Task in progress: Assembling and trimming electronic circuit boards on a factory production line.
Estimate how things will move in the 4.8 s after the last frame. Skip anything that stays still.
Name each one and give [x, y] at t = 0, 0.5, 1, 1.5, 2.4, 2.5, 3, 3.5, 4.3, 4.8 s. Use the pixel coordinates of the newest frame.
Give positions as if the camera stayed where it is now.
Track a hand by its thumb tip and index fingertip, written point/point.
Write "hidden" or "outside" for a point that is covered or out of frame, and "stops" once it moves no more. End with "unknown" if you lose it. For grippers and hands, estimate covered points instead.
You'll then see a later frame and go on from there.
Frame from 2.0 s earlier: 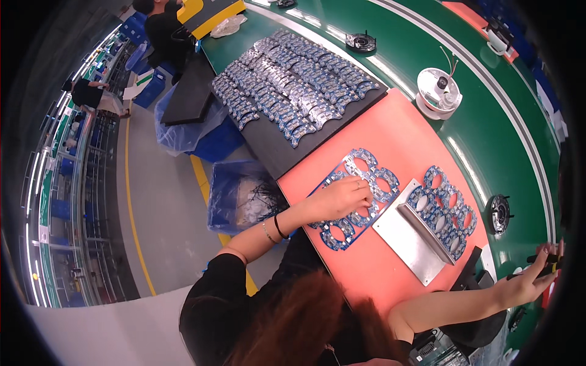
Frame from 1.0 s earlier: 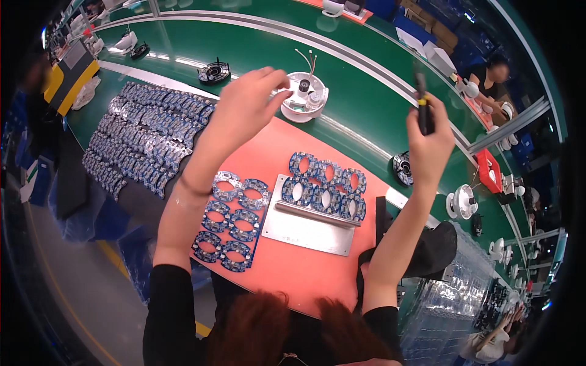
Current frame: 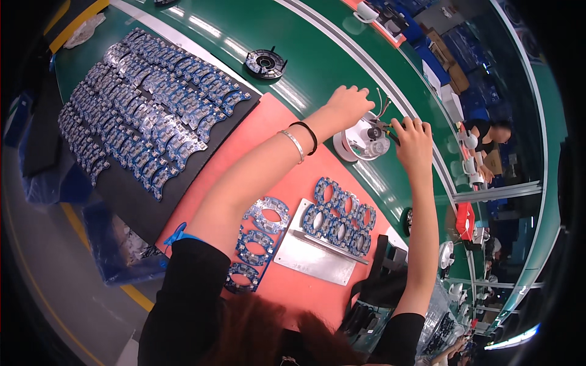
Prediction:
black and yellow side cutters: [386, 129] [425, 128] [472, 219] [471, 230] [469, 228] [468, 228] [468, 232] [470, 237] [470, 237] [474, 240]
left hand: [353, 111]/[363, 107] [354, 121]/[356, 119] [117, 259]/[113, 254] [242, 254]/[242, 246] [249, 248]/[251, 246] [246, 246]/[246, 244] [264, 253]/[263, 248] [259, 248]/[259, 248] [261, 251]/[266, 245] [258, 247]/[267, 245]
right hand: [402, 135]/[396, 121] [426, 143]/[435, 123] [460, 215]/[471, 206] [464, 224]/[471, 216] [462, 220]/[471, 212] [462, 221]/[470, 212] [463, 225]/[471, 217] [464, 228]/[474, 222] [464, 229]/[472, 223] [467, 232]/[476, 226]

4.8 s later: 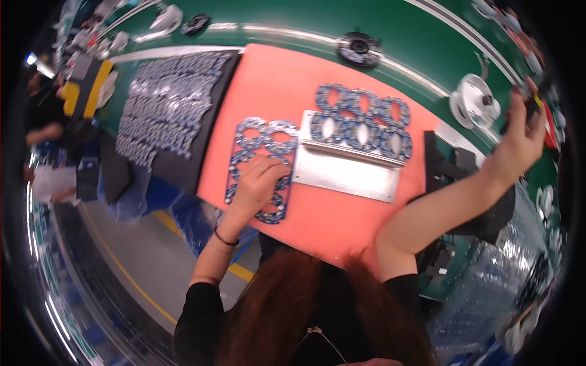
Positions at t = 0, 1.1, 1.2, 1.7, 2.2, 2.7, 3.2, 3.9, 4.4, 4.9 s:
black and yellow side cutters: [535, 100] [514, 99] [515, 101] [511, 102] [509, 106] [509, 109] [509, 107] [509, 107] [508, 112] [515, 103]
left hand: [277, 174]/[283, 169] [223, 182]/[219, 177] [228, 179]/[225, 174] [243, 170]/[244, 167] [240, 164]/[240, 160] [238, 161]/[239, 157] [236, 160]/[239, 157] [240, 158]/[241, 156] [202, 176]/[202, 171] [226, 173]/[225, 167]
right hand: [517, 86]/[526, 77] [506, 76]/[510, 70] [507, 78]/[511, 72] [514, 87]/[516, 84] [508, 81]/[507, 81] [510, 82]/[509, 83] [508, 84]/[509, 81] [511, 82]/[511, 79] [516, 88]/[521, 83] unknown

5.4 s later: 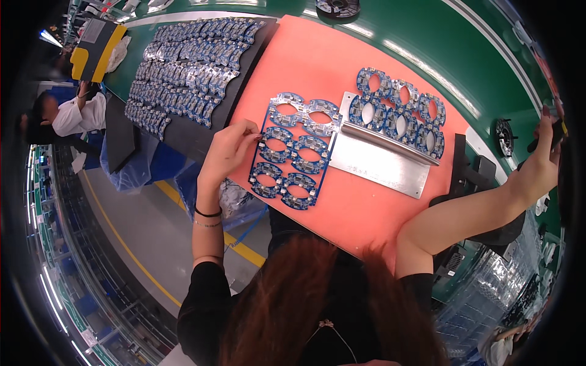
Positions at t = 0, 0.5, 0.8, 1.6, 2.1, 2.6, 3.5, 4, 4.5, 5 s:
black and yellow side cutters: [555, 131] [556, 129] [553, 126] [547, 133] [547, 135] [554, 114] outside outside outside hidden
left hand: [256, 138]/[254, 133] [253, 147]/[255, 142] [258, 143]/[257, 139] [257, 147]/[258, 143] [266, 152]/[273, 146] [177, 190]/[177, 182] outside outside outside outside
right hand: [546, 114]/[549, 109] [544, 112]/[548, 108] [544, 108]/[547, 103] [543, 113]/[543, 107] [544, 115]/[546, 108] [540, 101]/[548, 92] outside outside outside unknown

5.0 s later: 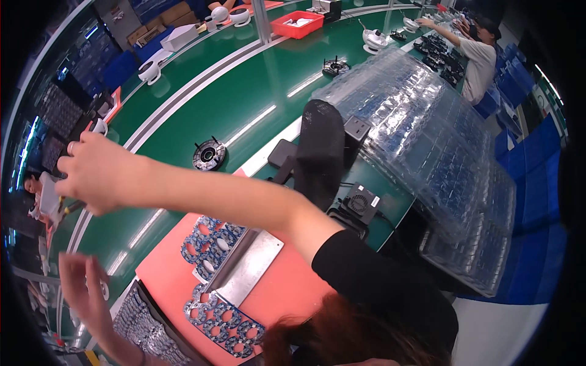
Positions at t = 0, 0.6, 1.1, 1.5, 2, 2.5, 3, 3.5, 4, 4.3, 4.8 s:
black and yellow side cutters: [64, 209] [115, 207] [128, 189] [128, 192] [144, 185] [168, 147] [166, 148] [167, 136] [134, 195] [122, 205] [129, 201]
blue six-ring circuit board panel with edge rails: [223, 322] [223, 322] [223, 322] [223, 322] [223, 316] [212, 307] [212, 310] [206, 309] stops
left hand: [94, 257]/[93, 262] outside [224, 363]/[216, 353] [215, 354]/[201, 344] [253, 327]/[226, 321] [248, 315]/[223, 308] [220, 318]/[211, 313] [240, 313]/[230, 309] [240, 316]/[239, 313] [232, 319]/[228, 316] [233, 321]/[227, 318]
right hand: [93, 195]/[78, 186] [140, 211]/[123, 187] [152, 193]/[137, 167] [151, 194]/[138, 169] [167, 190]/[139, 163] [164, 171]/[146, 145] [166, 168]/[153, 144] [166, 158]/[154, 137] [161, 193]/[146, 170] [150, 202]/[136, 180] [155, 199]/[143, 177]

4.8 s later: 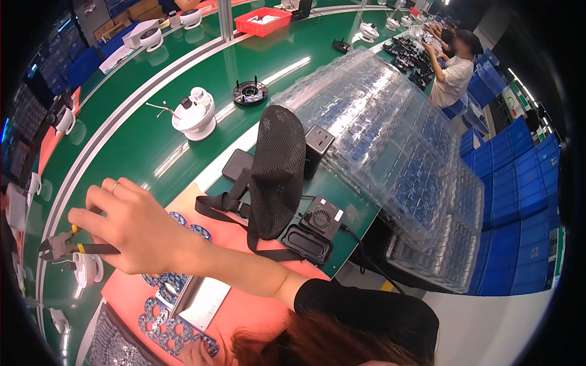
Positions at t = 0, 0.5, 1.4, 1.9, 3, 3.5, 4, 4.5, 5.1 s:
black and yellow side cutters: [75, 246] [77, 249] [89, 254] [101, 184] [80, 259] [75, 274] [94, 95] [124, 152] [135, 163]
left hand: [203, 342]/[197, 339] [203, 340]/[197, 338] [206, 344]/[204, 341] [197, 344]/[189, 339] [181, 357]/[178, 354] outside outside [114, 206]/[108, 203] [122, 179]/[122, 179]
right hand: [100, 240]/[83, 220] [99, 244]/[81, 222] [114, 251]/[84, 232] [103, 200]/[91, 183] [101, 260]/[86, 237] [93, 269]/[78, 248] [88, 117]/[73, 99] [132, 142]/[118, 141] [140, 141]/[129, 153]

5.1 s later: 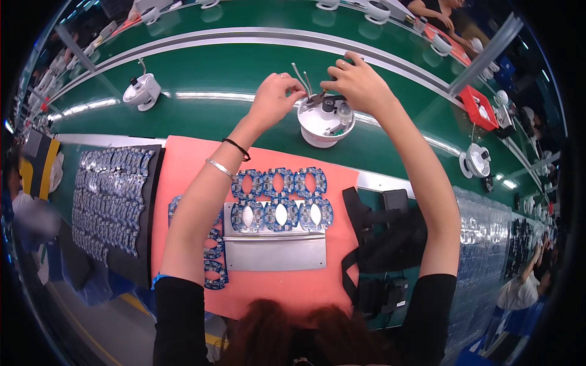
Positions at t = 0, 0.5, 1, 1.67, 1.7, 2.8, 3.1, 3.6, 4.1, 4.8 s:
black and yellow side cutters: [323, 97] [340, 68] [355, 139] [410, 102] [402, 106] [377, 131] [295, 124] [351, 140] [395, 147] [423, 137]
left hand: [302, 94]/[300, 94] [321, 116]/[322, 111] [146, 305]/[146, 307] [192, 324]/[193, 314] [193, 318]/[194, 308] [200, 282]/[201, 276] [195, 280]/[193, 278] [171, 291]/[170, 285] [184, 299]/[180, 293] [221, 281]/[220, 278]
right hand: [346, 90]/[327, 85] [359, 71]/[350, 62] [338, 164]/[385, 109] [374, 112]/[398, 89] [372, 115]/[397, 91] [340, 129]/[366, 93] [296, 153]/[311, 103] [323, 139]/[345, 103] [361, 135]/[374, 109] [384, 134]/[405, 107]

